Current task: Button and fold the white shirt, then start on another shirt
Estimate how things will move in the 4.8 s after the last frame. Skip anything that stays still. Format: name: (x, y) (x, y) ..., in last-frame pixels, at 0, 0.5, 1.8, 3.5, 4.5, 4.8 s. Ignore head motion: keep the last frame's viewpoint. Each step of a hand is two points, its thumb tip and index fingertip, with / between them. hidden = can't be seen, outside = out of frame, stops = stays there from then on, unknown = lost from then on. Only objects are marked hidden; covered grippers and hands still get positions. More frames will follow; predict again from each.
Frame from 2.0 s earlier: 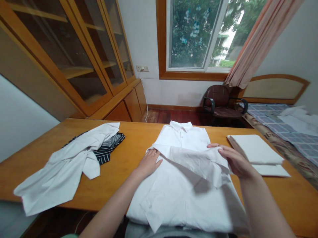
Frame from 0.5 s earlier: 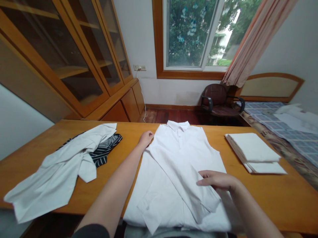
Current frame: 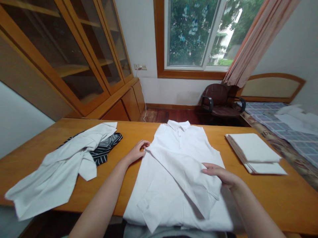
white collared button-up shirt: (178, 173) (178, 173) (177, 172) (177, 172) (171, 171) (172, 171)
left hand: (145, 151)/(150, 145) (144, 147)/(146, 147) (143, 149)/(146, 150) (143, 149)/(146, 149) (137, 147)/(143, 145) (155, 142)/(159, 139)
right hand: (203, 172)/(196, 171) (204, 182)/(204, 188) (164, 131)/(162, 132) (184, 172)/(182, 163) (189, 178)/(184, 165) (188, 177)/(183, 166)

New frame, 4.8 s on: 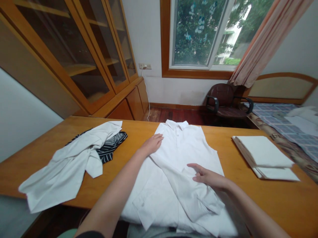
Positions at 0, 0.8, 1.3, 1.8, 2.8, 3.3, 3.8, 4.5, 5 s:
left hand: (160, 141)/(163, 138) (152, 139)/(151, 133) (152, 138)/(151, 132) (153, 139)/(151, 133) (149, 145)/(150, 137) (181, 168)/(182, 156) (183, 174)/(185, 162) (161, 163)/(163, 153) (161, 164)/(163, 153)
right hand: (193, 179)/(188, 167) (199, 172)/(194, 165) (201, 181)/(196, 172) (207, 201)/(196, 185) (189, 175)/(183, 163) (194, 167)/(187, 160) (198, 165)/(190, 159) (200, 179)/(195, 168) (190, 153)/(187, 145)

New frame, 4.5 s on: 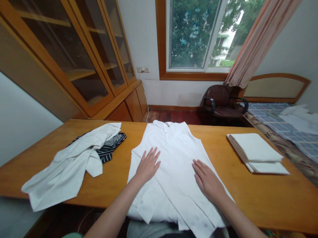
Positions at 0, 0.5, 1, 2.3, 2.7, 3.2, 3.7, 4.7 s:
left hand: (159, 162)/(161, 152) (159, 163)/(161, 152) (160, 164)/(162, 154) (165, 139)/(165, 133) (164, 135)/(162, 129) (163, 135)/(161, 129) unknown
right hand: (196, 176)/(191, 165) (186, 151)/(184, 144) (183, 144)/(185, 137) (186, 142)/(187, 136) (181, 137)/(184, 131) (184, 136)/(187, 131) (189, 135)/(192, 130) (187, 144)/(191, 137)

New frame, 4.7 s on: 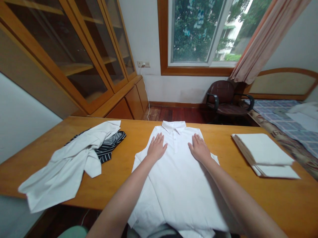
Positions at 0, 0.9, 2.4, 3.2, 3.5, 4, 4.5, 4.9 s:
white collared button-up shirt: (176, 175) (177, 175) (175, 173) (174, 170) (174, 169) (173, 167) (173, 165) (173, 164)
left hand: (166, 144)/(164, 136) (160, 141)/(160, 134) (162, 150)/(164, 141) (161, 146)/(163, 138) (160, 144)/(162, 137) (161, 157)/(165, 149) (159, 153)/(163, 145) (160, 150)/(163, 144)
right hand: (189, 144)/(193, 137) (190, 142)/(194, 135) (189, 151)/(192, 142) (191, 149)/(190, 140) (190, 147)/(189, 139) (191, 143)/(189, 136) (184, 156)/(183, 147) (186, 152)/(185, 143)

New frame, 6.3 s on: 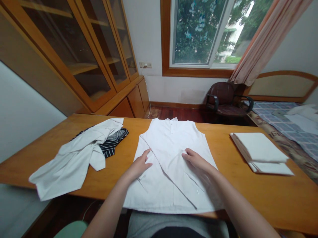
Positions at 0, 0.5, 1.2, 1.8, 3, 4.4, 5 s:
white collared button-up shirt: (173, 160) (173, 159) (173, 160) (173, 160) (184, 164) (189, 165) (189, 166)
left hand: (150, 164)/(150, 150) (147, 144)/(150, 140) (145, 138)/(144, 133) (152, 140)/(155, 137) (171, 163)/(166, 151) (166, 160)/(165, 152) (149, 142)/(148, 141)
right hand: (183, 155)/(187, 158) (184, 155)/(187, 157) (191, 171)/(199, 174) (196, 174)/(192, 163) (208, 148)/(210, 153) (203, 160)/(199, 153) (201, 155)/(203, 153)

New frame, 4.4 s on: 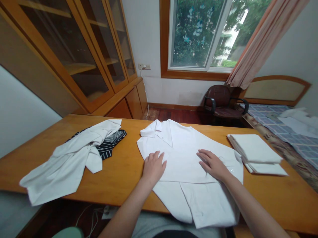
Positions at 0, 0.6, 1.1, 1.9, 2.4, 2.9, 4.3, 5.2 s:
white collared button-up shirt: (188, 167) (188, 167) (187, 166) (186, 165) (185, 165) (185, 165) (180, 163) (180, 168)
left hand: (164, 161)/(164, 154) (147, 144)/(146, 143) (143, 145)/(140, 145) (166, 151)/(168, 145) (161, 152)/(159, 143) (159, 151)/(156, 142) (164, 169)/(164, 156) (167, 157)/(166, 147)
right hand: (201, 162)/(197, 155) (199, 156)/(201, 155) (200, 152)/(202, 155) (198, 150)/(198, 150) (205, 158)/(205, 148) (212, 155)/(211, 147) (199, 154)/(197, 143) (202, 159)/(201, 147)

